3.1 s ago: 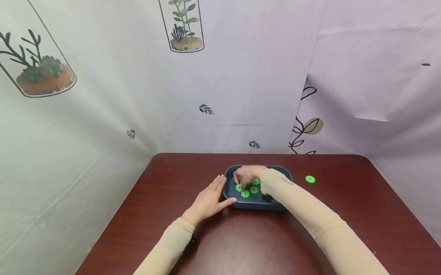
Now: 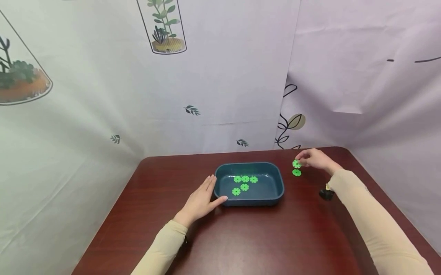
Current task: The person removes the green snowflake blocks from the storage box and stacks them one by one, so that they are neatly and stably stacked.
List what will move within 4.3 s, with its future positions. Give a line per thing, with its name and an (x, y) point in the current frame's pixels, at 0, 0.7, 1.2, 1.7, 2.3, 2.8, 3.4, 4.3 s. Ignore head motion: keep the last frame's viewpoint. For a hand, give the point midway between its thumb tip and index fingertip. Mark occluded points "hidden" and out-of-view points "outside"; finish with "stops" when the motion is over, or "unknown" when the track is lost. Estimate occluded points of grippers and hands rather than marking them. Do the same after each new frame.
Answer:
right hand: (297, 162) (298, 169) (299, 170) (296, 174) (295, 174) (295, 175) (296, 174) (288, 156)

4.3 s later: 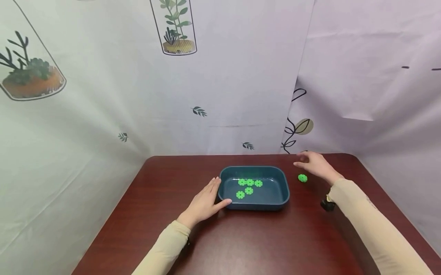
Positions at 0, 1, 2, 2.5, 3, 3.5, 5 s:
right hand: (294, 161) (258, 165) (238, 183) (238, 187) (237, 191) (238, 191) (243, 175)

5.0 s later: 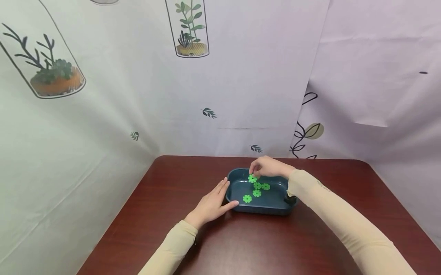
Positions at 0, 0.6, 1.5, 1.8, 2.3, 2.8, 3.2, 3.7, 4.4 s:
green snowflake block: (252, 178) (273, 165) (311, 168) (313, 174) (312, 181) stops
right hand: (250, 177) (270, 163) (311, 166) (314, 173) (311, 179) unknown

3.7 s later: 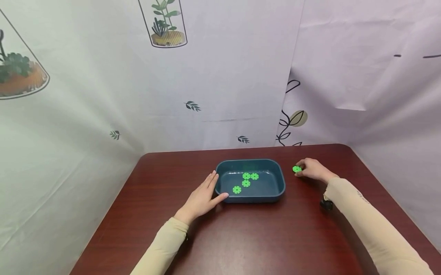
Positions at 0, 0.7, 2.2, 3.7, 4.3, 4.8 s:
right hand: (296, 172) (296, 172) (269, 156) (232, 188) (234, 190) (233, 185)

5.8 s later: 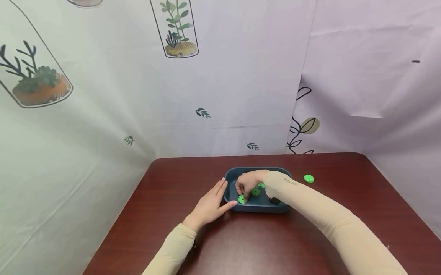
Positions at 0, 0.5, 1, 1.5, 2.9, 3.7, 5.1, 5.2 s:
green snowflake block: (242, 199) (244, 183) (259, 160) (291, 149) (309, 177) stops
right hand: (240, 201) (243, 184) (259, 161) (292, 148) (312, 175) (311, 177) (308, 182) (308, 181)

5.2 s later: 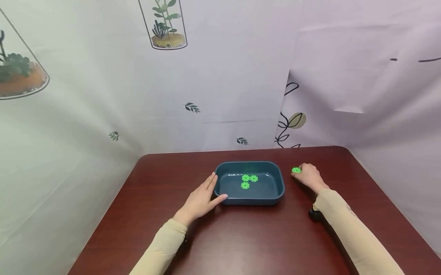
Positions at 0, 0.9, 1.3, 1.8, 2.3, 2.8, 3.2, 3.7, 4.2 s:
right hand: (295, 174) (287, 156) (268, 152) (252, 165) (248, 168) (247, 174) (248, 178) (251, 186) (252, 189)

